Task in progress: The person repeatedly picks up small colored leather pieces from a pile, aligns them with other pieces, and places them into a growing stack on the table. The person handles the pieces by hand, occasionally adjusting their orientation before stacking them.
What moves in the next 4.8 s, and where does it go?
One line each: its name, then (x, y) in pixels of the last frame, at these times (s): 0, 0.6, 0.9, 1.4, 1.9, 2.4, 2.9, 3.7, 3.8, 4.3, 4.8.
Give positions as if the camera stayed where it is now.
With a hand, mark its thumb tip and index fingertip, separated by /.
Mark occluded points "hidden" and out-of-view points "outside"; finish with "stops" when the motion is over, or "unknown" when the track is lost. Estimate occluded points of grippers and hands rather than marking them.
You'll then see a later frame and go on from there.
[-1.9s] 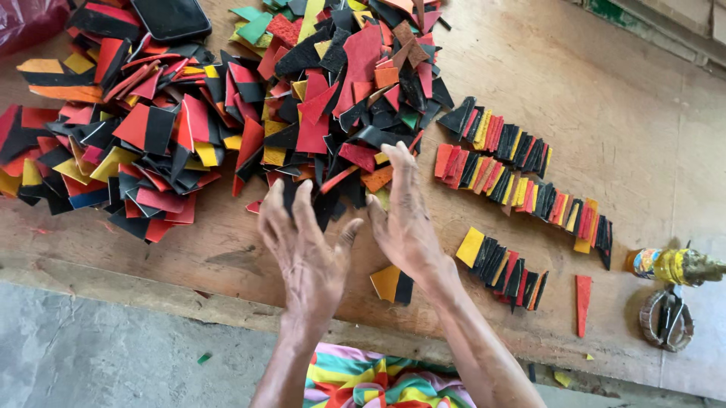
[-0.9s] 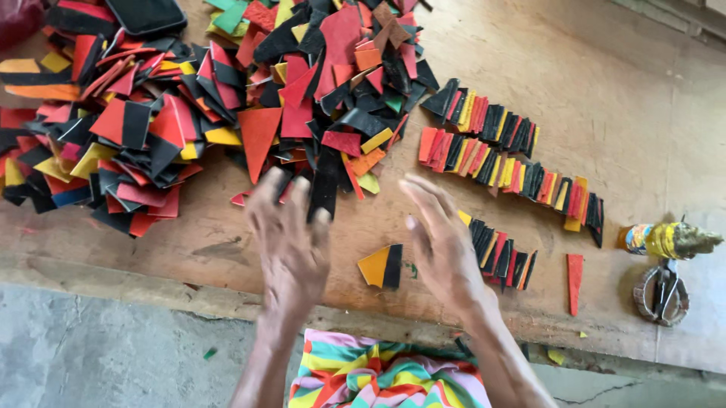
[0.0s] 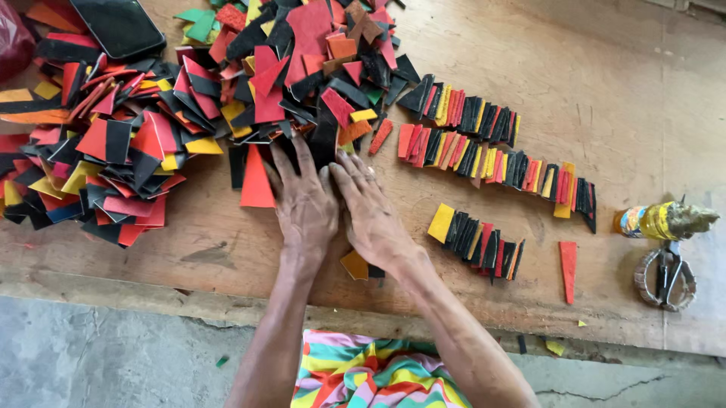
yellow and black joined leather piece: (360, 266) (360, 266) (356, 237) (333, 218) stops
orange leather strip: (513, 260) (513, 260) (513, 260) (513, 260) (513, 260) (514, 250) (516, 256) (566, 280) (551, 284) (516, 263) (499, 293)
black tapered leather piece: (520, 257) (520, 257) (520, 257) (520, 257) (520, 257) (520, 244) (524, 247) (577, 287) (561, 289) (519, 291) (520, 298)
large red-orange triangular leather scrap: (256, 181) (273, 160) (278, 167) stops
left hand: (325, 165)/(289, 129) (333, 201)/(290, 158) (360, 241)/(332, 194) (389, 245)/(384, 219) (505, 276)/(516, 222) (514, 272)/(523, 233) (507, 266)/(522, 239) (516, 284)/(542, 244) (518, 273)/(525, 253) (496, 277)/(499, 245) (493, 282)/(496, 247)
right hand: (351, 200)/(328, 158) (366, 257)/(358, 223) (358, 268)/(364, 232) (476, 278)/(481, 255) (511, 264)/(538, 237) (520, 261)/(522, 239) (521, 263)/(521, 241) (571, 289)/(583, 289) (555, 295)/(569, 296) (517, 300)/(518, 270) (516, 301)/(529, 283)

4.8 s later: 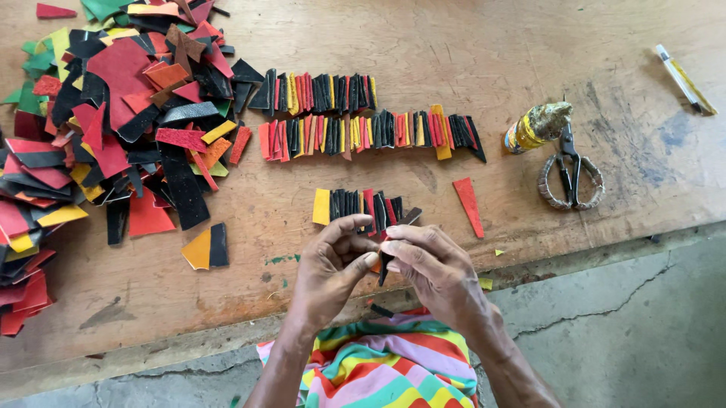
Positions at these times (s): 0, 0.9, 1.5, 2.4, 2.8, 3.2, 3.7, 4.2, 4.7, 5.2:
orange leather strip: (375, 264) (361, 214) (366, 226) (365, 232) (364, 233) (365, 232) (366, 229) (368, 228) (369, 234) (367, 236)
black tapered leather piece: (385, 264) (408, 233) (395, 228) (385, 231) (384, 230) (384, 229) (383, 228) (383, 226) (383, 232) (380, 234)
left hand: (375, 255)/(370, 220) (352, 242)/(361, 230) (365, 241)/(350, 216) (359, 233)/(364, 214) (364, 242)/(366, 215) (368, 245)/(367, 214) (372, 244)/(368, 213) (372, 244)/(364, 211) (370, 242)/(368, 217) (367, 235)/(366, 224)
right hand: (390, 267)/(387, 246) (414, 244)/(428, 231) (406, 237)/(403, 220) (395, 240)/(392, 221) (392, 244)/(391, 220) (391, 244)/(391, 221) (387, 247)/(388, 221) (384, 247)/(385, 220) (386, 242)/(384, 222) (383, 237)/(382, 220)

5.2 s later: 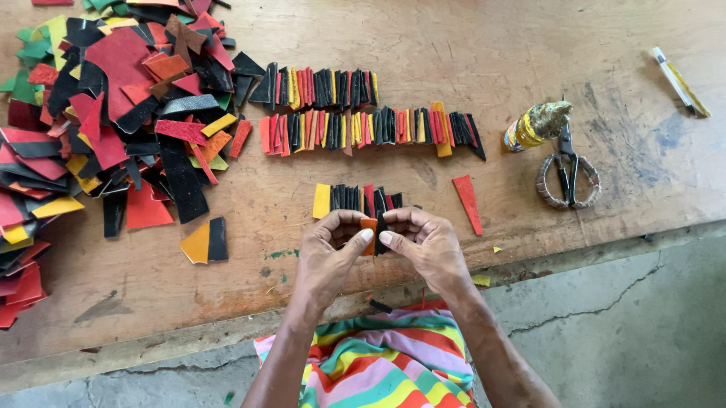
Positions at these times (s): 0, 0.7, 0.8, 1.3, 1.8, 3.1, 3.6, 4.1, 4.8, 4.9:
left hand: (369, 233)/(368, 222) (363, 229)/(362, 219) (363, 230)/(362, 219) (363, 230)/(361, 218) (362, 231)/(363, 215) (362, 227)/(365, 218) (368, 237)/(366, 211) (366, 248)/(365, 230) stops

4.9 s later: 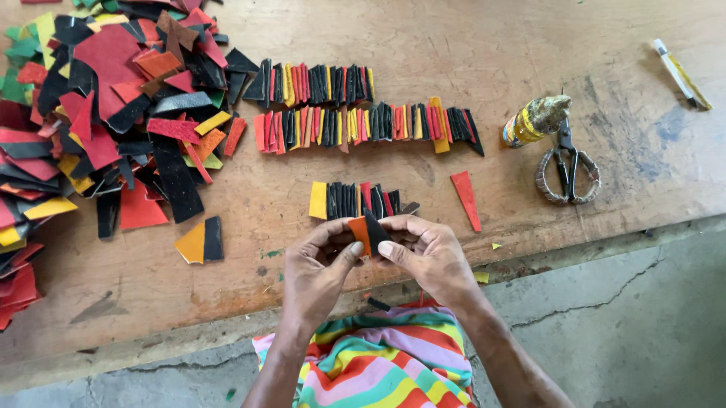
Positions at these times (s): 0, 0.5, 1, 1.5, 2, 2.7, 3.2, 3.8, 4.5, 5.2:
orange leather strip: (360, 233) (369, 244) (373, 263) (357, 253) (352, 252) hidden hidden (199, 239) stops
black tapered leather piece: (375, 231) (382, 235) (376, 240) (369, 244) (365, 243) (369, 253) (217, 247) (215, 238) stops
left hand: (361, 242)/(359, 219) (368, 249)/(366, 228) (372, 239)/(358, 206) (351, 221)/(346, 204) (334, 222)/(332, 202) (356, 245)/(357, 232) (215, 234)/(206, 222) (401, 246)/(385, 200) (395, 235)/(387, 203) (383, 232)/(382, 203)
right hand: (384, 244)/(377, 227) (380, 247)/(378, 249) (375, 254)/(373, 255) (367, 264)/(366, 254) (369, 268)/(368, 261) (357, 269)/(361, 262) (400, 252)/(393, 244) (406, 215)/(418, 197) (401, 220)/(408, 200) (405, 221)/(406, 198)

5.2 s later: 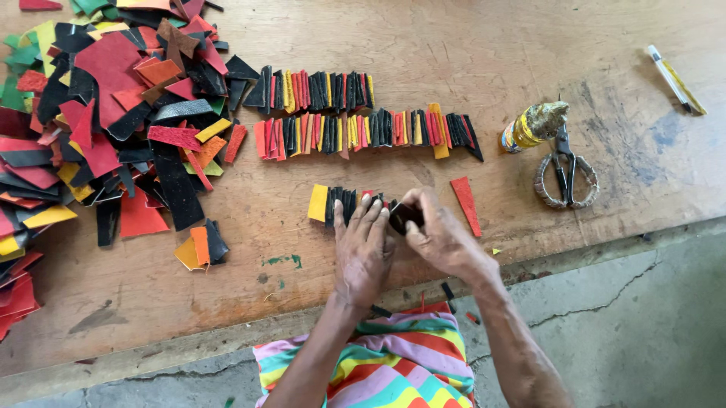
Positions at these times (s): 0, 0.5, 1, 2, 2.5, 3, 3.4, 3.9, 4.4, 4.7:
dark brown leather strip: (406, 216) (419, 222) (431, 233) (435, 212) stops
black trapezoid leather piece: (399, 219) (410, 226) (368, 229) (351, 256) hidden hidden hidden hidden hidden hidden
red trapezoid leather piece: hidden hidden (394, 217) (394, 217) (394, 217) (394, 216) (400, 219) (419, 229) (409, 232) (431, 227)
black rectangular leather strip: hidden hidden (399, 213) (399, 213) (399, 213) (397, 207) (405, 209) (422, 246) (411, 247) (432, 244)
short row of stacked leather pieces: (351, 207) (351, 207) (351, 207) (351, 207) (354, 202) (350, 197) (350, 195) (355, 194) (380, 195) (362, 194)
left hand: (386, 235)/(385, 207) (390, 233)/(382, 205) (356, 230)/(357, 208) (355, 264)/(346, 248) (386, 236)/(385, 210) (388, 227)/(387, 205) (385, 218)/(383, 209) (378, 231)/(378, 210) (395, 238)/(400, 216) (398, 221)/(388, 193)
right hand: (408, 224)/(408, 201) (432, 229)/(431, 221) (432, 233)/(428, 213) (406, 231)/(411, 209) (400, 222)/(394, 201) (398, 218)/(394, 203) (409, 219)/(406, 204) (432, 248)/(432, 238) (420, 249)/(421, 240) (438, 246)/(442, 236)

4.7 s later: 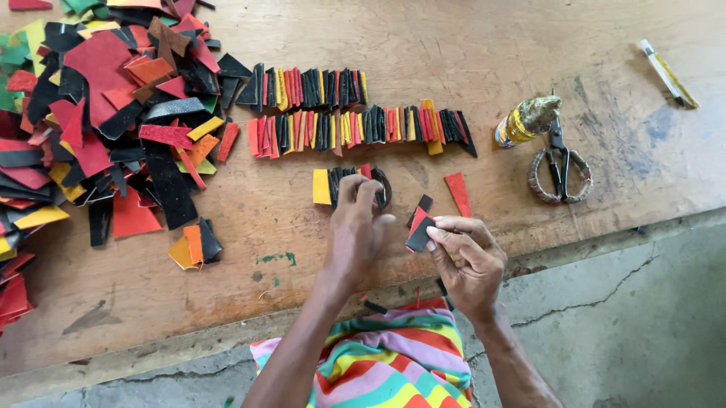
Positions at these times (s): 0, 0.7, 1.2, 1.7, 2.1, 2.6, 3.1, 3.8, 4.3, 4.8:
black trapezoid leather piece: hidden hidden (341, 262) (341, 262) (341, 262) (356, 258) (372, 233) stops
red trapezoid leather piece: (417, 219) (373, 243) (322, 218) (344, 234) (346, 234) (319, 232) (346, 240) (350, 236) stops
black rectangular leather strip: (420, 236) (382, 253) (394, 238) (399, 242) (399, 242) hidden hidden hidden hidden hidden
left hand: (388, 215)/(378, 187) (365, 236)/(364, 224) (321, 226)/(313, 199) (342, 241)/(333, 211) (344, 240)/(338, 215) (318, 240)/(308, 216) (346, 248)/(339, 213) (350, 236)/(347, 223) stops
right hand: (428, 239)/(431, 229) (390, 257)/(396, 248) (406, 237)/(406, 227) (427, 240)/(426, 222) (407, 251)/(413, 226) (370, 262)/(365, 247) (379, 244)/(377, 225) stops

